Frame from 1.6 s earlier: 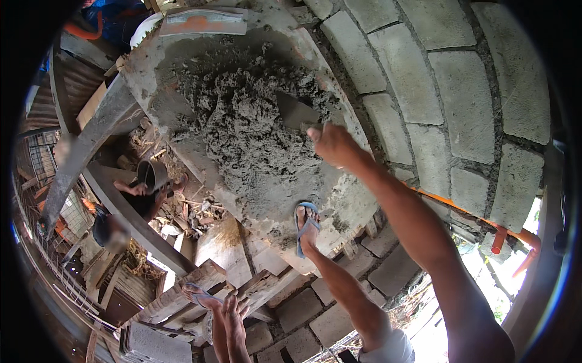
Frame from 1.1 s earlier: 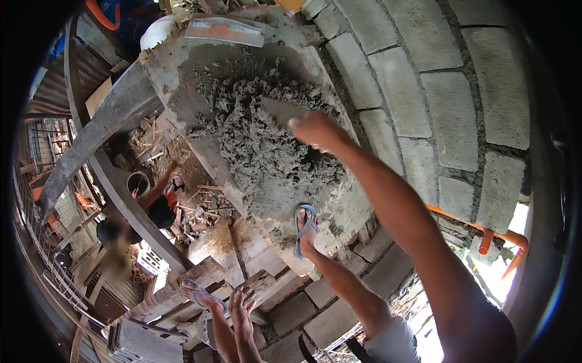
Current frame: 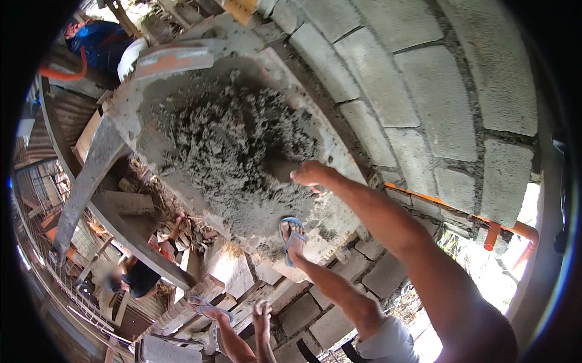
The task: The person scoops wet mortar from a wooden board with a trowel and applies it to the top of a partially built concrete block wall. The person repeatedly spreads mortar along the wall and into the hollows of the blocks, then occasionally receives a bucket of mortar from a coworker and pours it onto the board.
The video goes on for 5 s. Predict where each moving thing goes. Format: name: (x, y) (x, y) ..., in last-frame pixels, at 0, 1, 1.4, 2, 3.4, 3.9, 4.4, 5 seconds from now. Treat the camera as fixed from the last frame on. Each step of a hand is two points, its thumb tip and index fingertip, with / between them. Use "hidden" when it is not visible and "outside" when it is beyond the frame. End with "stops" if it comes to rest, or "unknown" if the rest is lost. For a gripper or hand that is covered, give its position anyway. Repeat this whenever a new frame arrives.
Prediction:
steel masonry trowel: (283, 171) (332, 211) (331, 213) (296, 233) (299, 214) (288, 218) (297, 206) (337, 312)
left hand: (267, 305)/(265, 301) (255, 316)/(255, 312) (259, 315)/(258, 314) (255, 309)/(255, 307) (254, 313)/(252, 308) (255, 314)/(253, 309) (254, 310)/(250, 304) (222, 317)/(216, 307)
right hand: (293, 175)/(302, 177) (327, 212)/(325, 231) (323, 234)/(330, 231) (291, 256)/(301, 249) (291, 230)/(286, 231) (274, 244)/(283, 233) (280, 224)/(282, 218) (324, 331)/(324, 322)

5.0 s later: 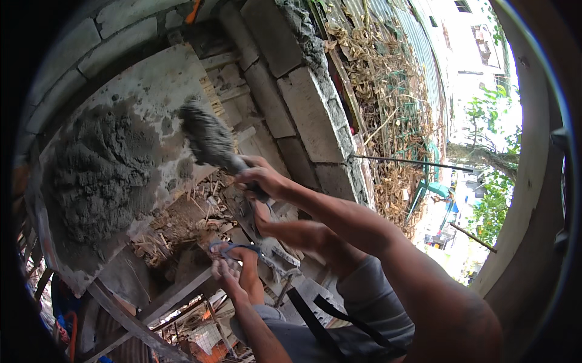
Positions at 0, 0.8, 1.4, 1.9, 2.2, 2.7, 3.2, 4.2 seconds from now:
steel masonry trowel: (220, 148) (346, 112) (353, 100) (364, 105) (190, 158) (177, 171) (139, 159) (145, 164)
left hand: (219, 263)/(216, 261) (258, 269)/(254, 268) (229, 301)/(220, 298) (272, 266)/(266, 260) (270, 248)/(267, 248) (248, 244)/(249, 242) (247, 247)/(251, 248) (239, 252)/(237, 252)
right hand: (239, 179)/(234, 170) (348, 139)/(353, 126) (362, 131)/(362, 116) (372, 139)/(371, 127) (207, 177)/(209, 171) (174, 181)/(183, 186) (155, 179)/(153, 166) (152, 186)/(152, 185)

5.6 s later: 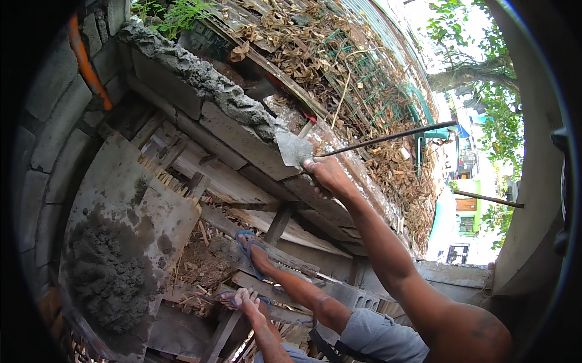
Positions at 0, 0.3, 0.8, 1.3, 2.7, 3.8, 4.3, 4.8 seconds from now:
steel masonry trowel: (296, 152) (310, 157) (312, 186) (311, 282) (122, 272) (138, 278) (136, 272) (165, 224)
left hand: (243, 290)/(242, 289) (242, 291)/(241, 289) (247, 294)/(246, 292) (281, 121)/(273, 118) (278, 298)/(260, 295) (274, 284)/(261, 280) (268, 292)/(263, 292) (264, 287)/(259, 288)
right hand: (305, 162)/(311, 178) (316, 170)/(325, 173) (333, 226)/(334, 216) (325, 312)/(322, 307) (140, 282)/(144, 273) (151, 284)/(154, 281) (162, 293)/(156, 278) (181, 247)/(183, 240)

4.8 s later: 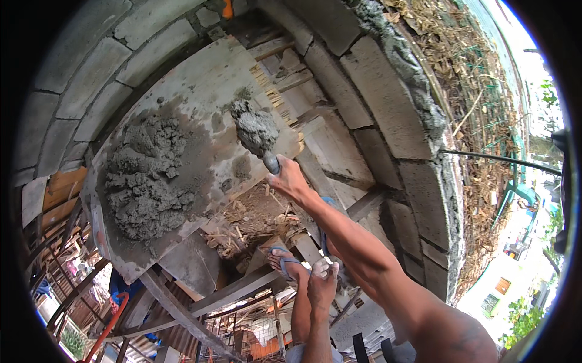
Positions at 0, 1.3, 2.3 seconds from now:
steel masonry trowel: (260, 141) (447, 177) (448, 174)
left hand: (333, 263)/(324, 261) (327, 270)/(320, 266) (312, 275)/(308, 271)
right hand: (266, 175)/(273, 169) (464, 203)/(461, 207) (466, 198)/(459, 208)

